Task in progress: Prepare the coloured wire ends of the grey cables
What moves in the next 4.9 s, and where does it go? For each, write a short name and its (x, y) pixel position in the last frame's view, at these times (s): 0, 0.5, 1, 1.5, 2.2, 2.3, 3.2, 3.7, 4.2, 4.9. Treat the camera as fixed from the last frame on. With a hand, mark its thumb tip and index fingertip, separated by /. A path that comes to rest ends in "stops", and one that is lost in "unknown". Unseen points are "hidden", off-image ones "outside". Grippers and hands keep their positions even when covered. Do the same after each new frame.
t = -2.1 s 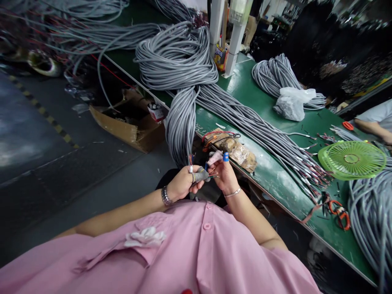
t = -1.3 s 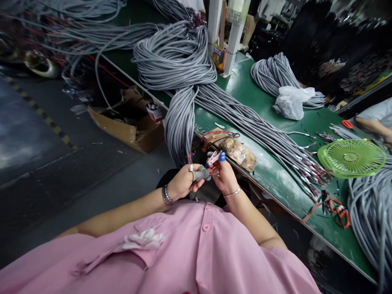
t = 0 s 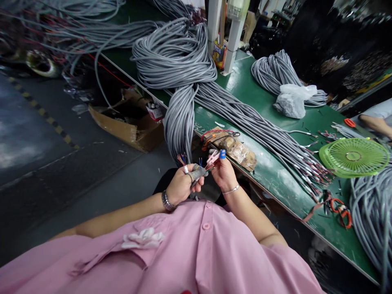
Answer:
left hand: (204, 171)/(203, 175) (205, 180)/(202, 187) (203, 179)/(202, 184) (205, 183)/(202, 187) (205, 180)/(203, 185) (205, 179)/(203, 185) (201, 175)/(200, 179) (201, 176)/(199, 181) (202, 178)/(200, 182) (203, 178)/(202, 183)
right hand: (223, 149)/(212, 153) (210, 172)/(209, 174) (208, 178)/(208, 172) (203, 175)/(203, 174) (203, 174)/(204, 174) stops

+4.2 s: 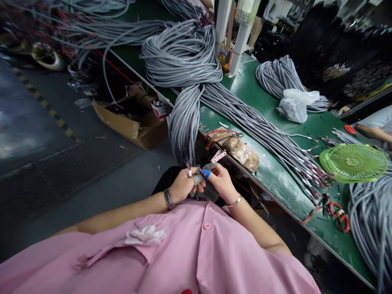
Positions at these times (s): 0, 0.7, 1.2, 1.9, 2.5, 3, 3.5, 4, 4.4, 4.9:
left hand: (205, 177)/(204, 180) (206, 176)/(205, 181) (205, 174)/(204, 181) (207, 170)/(206, 175) (210, 172)/(208, 177) (208, 170)/(207, 176) (209, 169)/(207, 174) (207, 169)/(207, 172) (209, 169)/(207, 172) (206, 173)/(204, 177)
right hand: (205, 171)/(206, 170) (206, 170)/(207, 172) (207, 168)/(208, 171) (229, 153)/(217, 157) (229, 151)/(216, 155) (226, 153)/(217, 156) (228, 151)/(217, 155) (226, 154)/(218, 158) (226, 150)/(218, 155) (221, 162)/(212, 167)

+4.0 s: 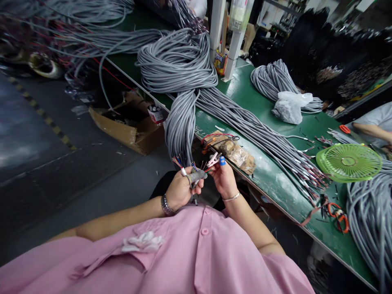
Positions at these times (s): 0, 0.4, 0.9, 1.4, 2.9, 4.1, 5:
left hand: (203, 173)/(203, 176) (204, 173)/(203, 176) (202, 177)/(200, 182) (205, 185)/(202, 188) (200, 173)/(200, 176) (204, 173)/(203, 176) (203, 175)/(202, 179)
right hand: (222, 158)/(214, 162) (222, 154)/(213, 158) (217, 165)/(208, 171) (204, 181)/(203, 179) (216, 167)/(210, 170) (222, 157)/(213, 160) (221, 162)/(208, 167)

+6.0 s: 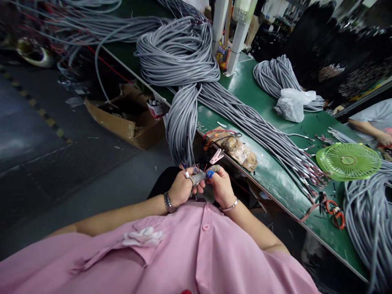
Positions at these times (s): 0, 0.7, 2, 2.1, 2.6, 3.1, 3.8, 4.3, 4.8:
left hand: (204, 176)/(203, 179) (203, 174)/(202, 177) (210, 170)/(208, 172) (210, 169)/(208, 172) (208, 169)/(208, 172) (207, 169)/(207, 171) (203, 172)/(203, 175) (207, 177)/(204, 183) (204, 173)/(202, 178)
right hand: (208, 173)/(209, 173) (218, 166)/(217, 168) (225, 153)/(216, 158) (225, 153)/(216, 158) (224, 153)/(216, 158) (223, 154)/(216, 158) (227, 160)/(213, 164) (209, 173)/(208, 172) (211, 172)/(209, 171)

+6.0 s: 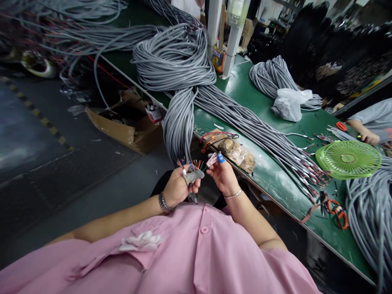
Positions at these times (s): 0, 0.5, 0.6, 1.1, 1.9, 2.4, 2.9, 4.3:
grey cables with coloured wire ends: (189, 176) (189, 172) (190, 172) (191, 173) (189, 177) (191, 180) (188, 178) (192, 183)
left hand: (200, 173)/(199, 176) (201, 169)/(200, 172) (201, 169)/(200, 173) (201, 171)/(200, 174) (199, 175)/(198, 178) (204, 180)/(202, 184) (199, 174)/(198, 180) (204, 177)/(207, 180)
right hand: (220, 154)/(212, 158) (224, 155)/(212, 159) (223, 154)/(211, 158) (226, 153)/(211, 156) (205, 174)/(205, 171) (204, 175)/(206, 174) (204, 176)/(206, 175) (227, 166)/(220, 168)

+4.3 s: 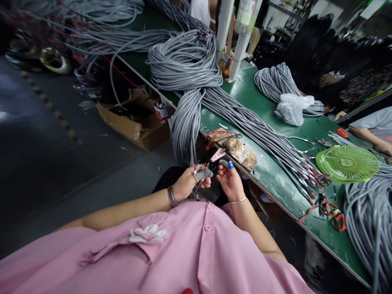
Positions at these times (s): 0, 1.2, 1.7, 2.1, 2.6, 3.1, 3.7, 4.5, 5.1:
grey cables with coloured wire ends: (197, 176) (196, 192) (197, 185) (196, 179) (199, 177) stops
left hand: (209, 171)/(211, 175) (206, 185)/(206, 188) (208, 188)/(208, 187) (203, 174)/(203, 176) (206, 171)/(205, 176) (207, 169)/(207, 174) (207, 172)/(206, 176) (207, 175)/(206, 180) (206, 170)/(204, 175)
right hand: (230, 162)/(223, 164) (211, 184)/(212, 182) (206, 181)/(208, 179) (209, 174)/(211, 174) (209, 168)/(210, 170) (211, 169)/(211, 168) (212, 169)/(212, 171) (208, 168)/(209, 170) (212, 167)/(212, 168)

